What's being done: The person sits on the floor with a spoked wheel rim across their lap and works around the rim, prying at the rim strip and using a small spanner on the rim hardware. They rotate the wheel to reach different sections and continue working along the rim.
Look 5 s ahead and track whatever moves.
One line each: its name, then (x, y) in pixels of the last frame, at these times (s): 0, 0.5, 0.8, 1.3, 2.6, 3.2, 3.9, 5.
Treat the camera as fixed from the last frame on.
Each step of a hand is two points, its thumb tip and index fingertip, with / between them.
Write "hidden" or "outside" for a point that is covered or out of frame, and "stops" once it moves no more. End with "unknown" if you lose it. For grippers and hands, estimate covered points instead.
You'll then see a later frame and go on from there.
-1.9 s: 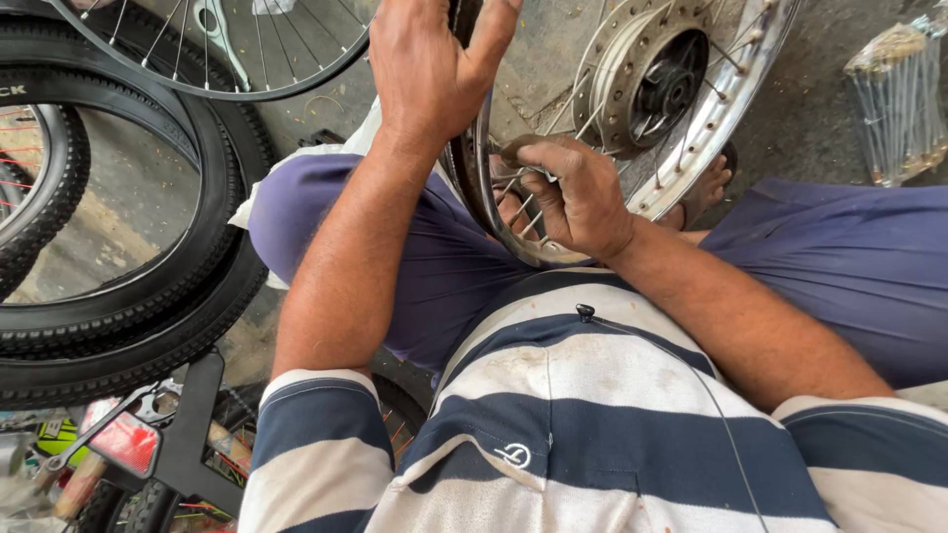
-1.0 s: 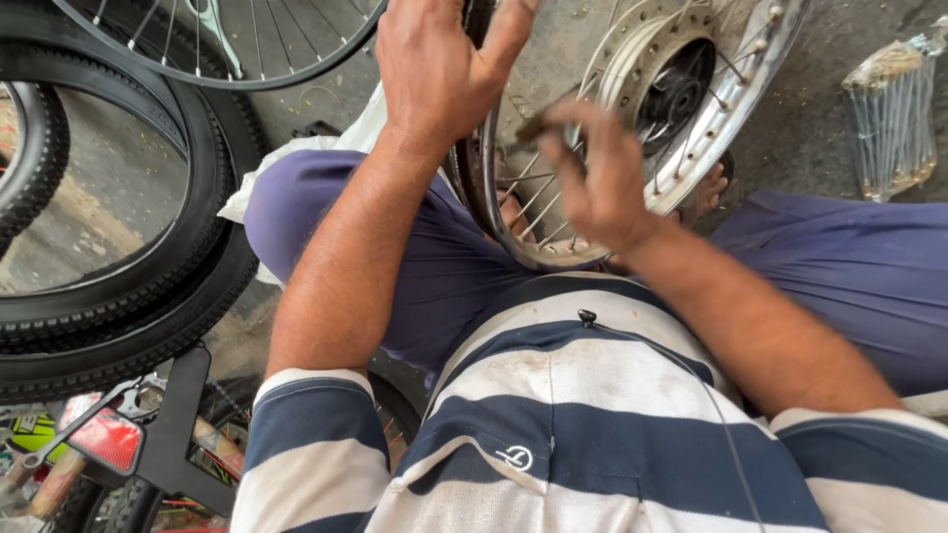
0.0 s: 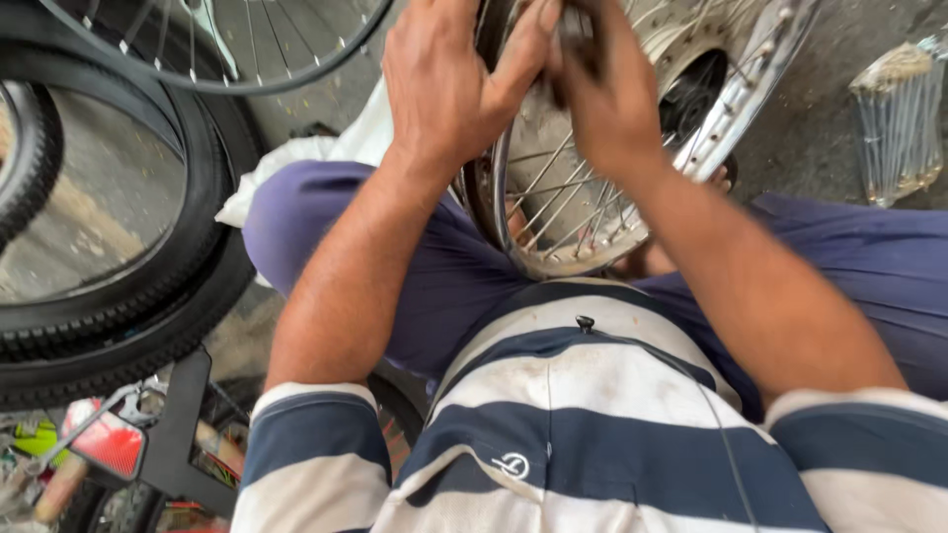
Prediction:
rusty chrome spoked wheel: (649, 92) (644, 99) (651, 91) (657, 90) (841, 113) (846, 108) (848, 129) (802, 108)
small silver spanner: (521, 174) (514, 190) hidden hidden outside outside (851, 255) outside
left hand: (552, 7)/outside (533, 10)/outside (552, 26)/outside (608, 13)/outside (739, 178)/(765, 165) (759, 190)/(782, 176) (786, 188)/(801, 162) (768, 139)/(796, 130)
right hand: (540, 56)/(541, 38) (522, 192)/(531, 170) (462, 96)/(455, 106) (551, 159)/(549, 125) outside (918, 137)/outside (821, 222)/(881, 190) (943, 212)/outside

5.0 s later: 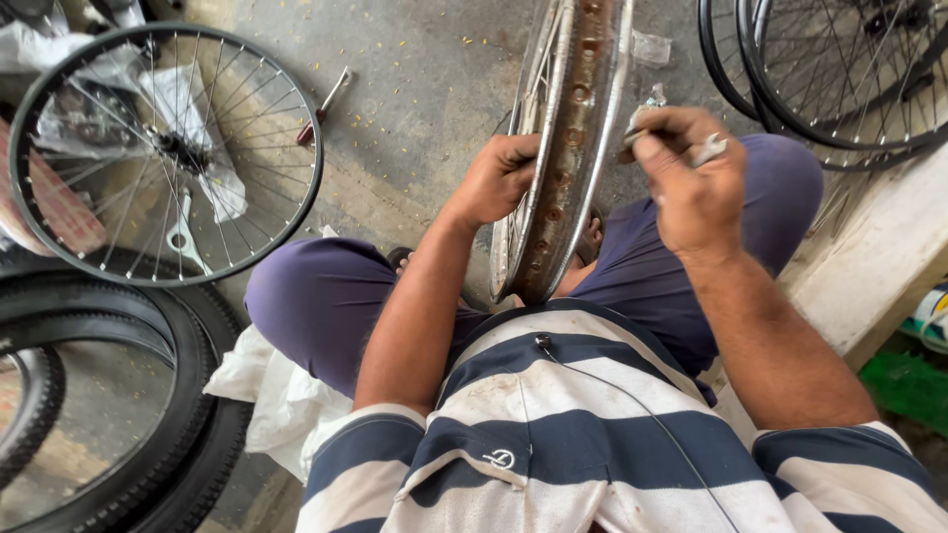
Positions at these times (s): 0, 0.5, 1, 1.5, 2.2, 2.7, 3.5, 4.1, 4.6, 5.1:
rusty chrome spoked wheel: (560, 141) (570, 137) (556, 138) (556, 136) (563, 138) (562, 136) (532, 129) (454, 145) (429, 160) (422, 162)
small silver spanner: (696, 154) (537, 120) (502, 115) (501, 116) (486, 115) (491, 59) (474, 30) (513, 59) (399, 168) (385, 166)
left hand: (554, 163)/(567, 153) (501, 129)/(517, 116) (511, 123)/(528, 113) (509, 123)/(525, 104) (496, 122)/(499, 100) (465, 103)/(474, 89) (437, 90)/(440, 73) (383, 145)/(383, 160) (326, 190)/(324, 183) (330, 197)/(330, 188)
right hand: (636, 146)/(636, 128) (524, 115)/(505, 107) (506, 102)/(481, 104) (507, 104)/(487, 101) (472, 116)/(478, 78) (453, 63)/(468, 50) (447, 32)/(457, 20) (494, 39)/(482, 38) (389, 171)/(388, 157) (373, 141)/(367, 127)

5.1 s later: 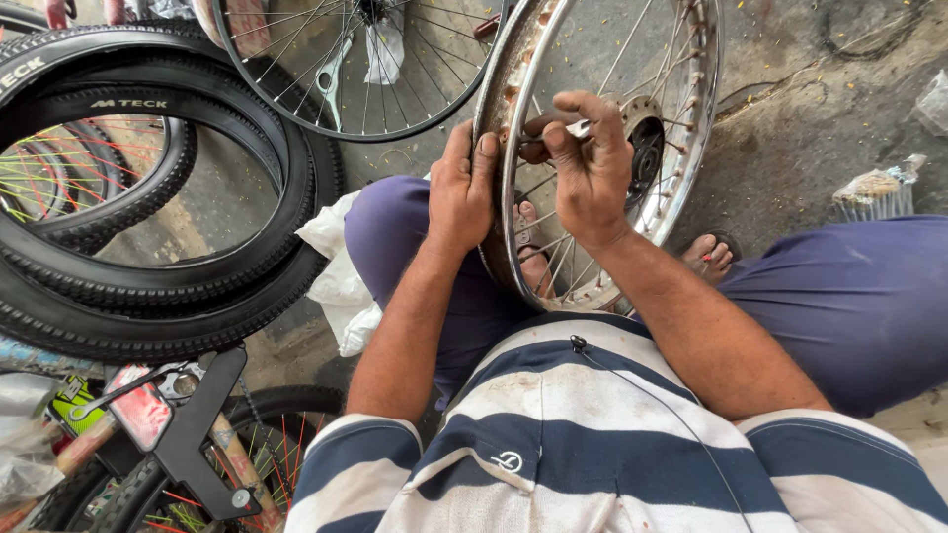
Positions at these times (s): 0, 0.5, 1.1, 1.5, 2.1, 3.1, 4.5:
rusty chrome spoked wheel: (601, 145) (606, 142) (608, 143) (605, 135) (603, 129) (587, 119) (611, 130)
small silver spanner: (563, 133) (572, 83) (588, 153) (580, 141) (581, 144) (578, 138) (586, 131)
left hand: (492, 139)/(495, 125) (501, 143)/(503, 129) (493, 141)/(498, 129) (496, 138)/(501, 127) (498, 137)/(500, 125) (512, 117)/(505, 107) (507, 135)/(505, 125)
right hand: (566, 103)/(567, 82) (580, 57)/(569, 52) (574, 156)/(579, 126) (583, 127)/(575, 113) (580, 139)/(578, 124) (573, 134)/(579, 115) (590, 123)/(581, 117)

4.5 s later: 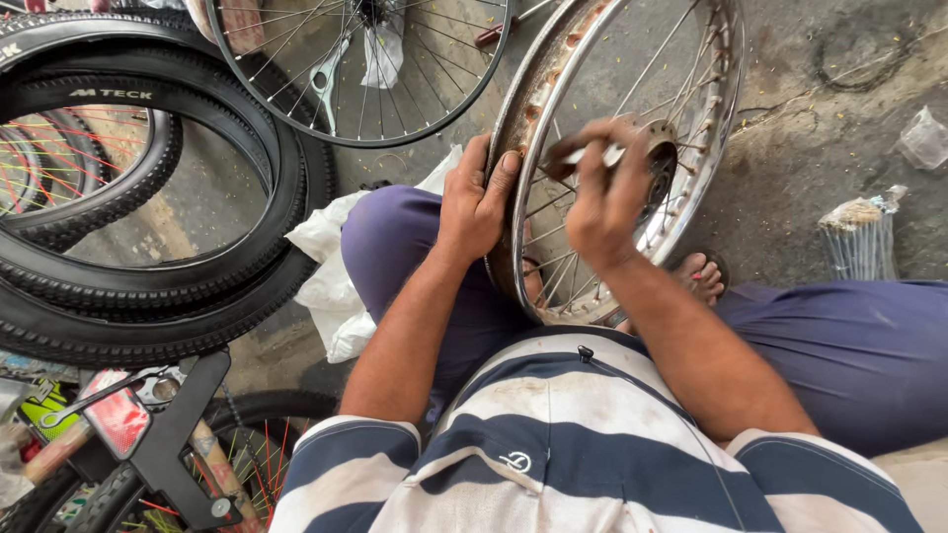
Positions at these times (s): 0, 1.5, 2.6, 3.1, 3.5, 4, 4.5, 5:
rusty chrome spoked wheel: (616, 155) (660, 232) (691, 237) (705, 227) (698, 248) (681, 253) (691, 247) (697, 250)
small silver spanner: (592, 155) (816, 47) (784, 132) (775, 224) (747, 279) (730, 271) (749, 263) (738, 269)
left hand: (513, 155)/(510, 144) (718, 233)/(758, 207) (673, 246)/(712, 233) (685, 253)/(712, 237) (688, 258)/(714, 241) (671, 258)/(698, 249) (676, 257)/(704, 250) (687, 254)/(705, 240)
right hand: (597, 148)/(588, 141) (788, 57)/(798, 36) (752, 126)/(765, 108) (727, 217)/(755, 208) (711, 278)/(730, 265) (709, 270)/(726, 262) (722, 264)/(728, 250) (719, 268)/(728, 254)

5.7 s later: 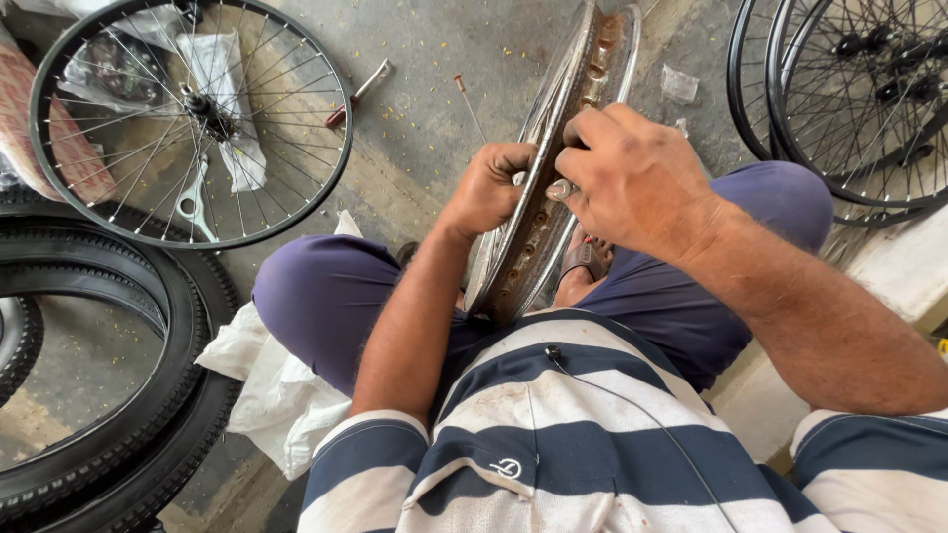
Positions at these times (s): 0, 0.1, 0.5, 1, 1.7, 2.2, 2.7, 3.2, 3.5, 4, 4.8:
rusty chrome spoked wheel: (555, 166) (556, 166) (554, 166) (554, 165) (554, 165) (546, 149) (457, 156) (433, 160) (419, 164) (387, 143) (403, 142)
small silver spanner: (560, 190) (562, 188) (560, 190) (560, 191) (580, 183) (646, 138) hidden hidden hidden hidden (377, 127)
left hand: (557, 192)/(561, 173) (557, 196)/(563, 177) (558, 198)/(564, 177) (559, 194)/(560, 183) (550, 190)/(558, 175) (525, 182)/(540, 169) (380, 140)/(383, 124) (321, 138)/(330, 129) (295, 136)/(301, 142) (274, 133)/(280, 128) (297, 145)/(299, 145)
right hand: (567, 192)/(569, 169) (567, 191)/(568, 168) (567, 192)/(569, 172) (565, 191)/(568, 173) (577, 179)/(572, 166) (614, 127)/(608, 138) (480, 130)/(491, 146) (539, 190)/(543, 181) (538, 257)/(539, 251) (498, 248)/(484, 240) (360, 134)/(364, 103)

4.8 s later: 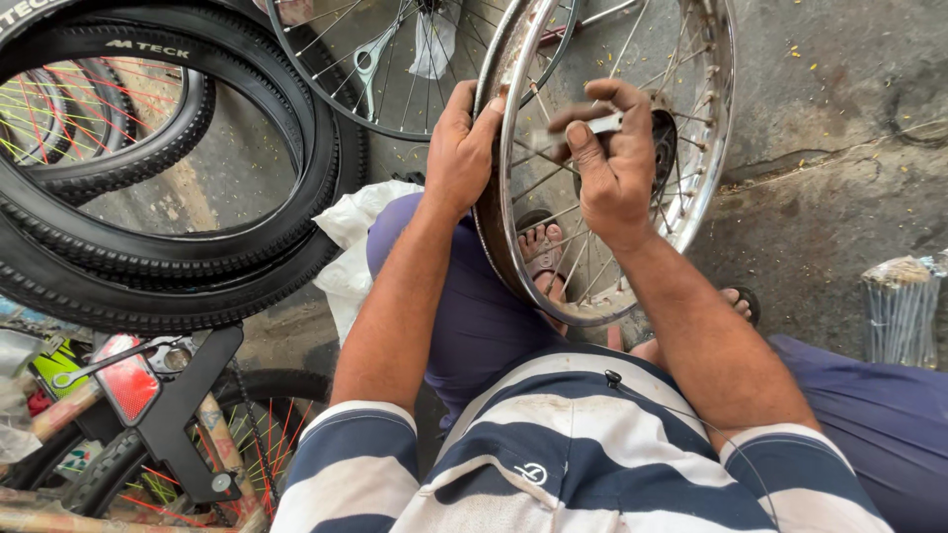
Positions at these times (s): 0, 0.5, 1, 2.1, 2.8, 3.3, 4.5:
small silver spanner: (592, 127) (592, 150) (547, 78) (563, 141) (540, 71) (542, 72) (576, 113)
right hand: (569, 127)/(594, 92) (568, 143)/(588, 109) (541, 75)/(533, 64) (565, 118)/(567, 96) (532, 51)/(518, 49) (546, 51)/(529, 44) (574, 95)/(572, 66)

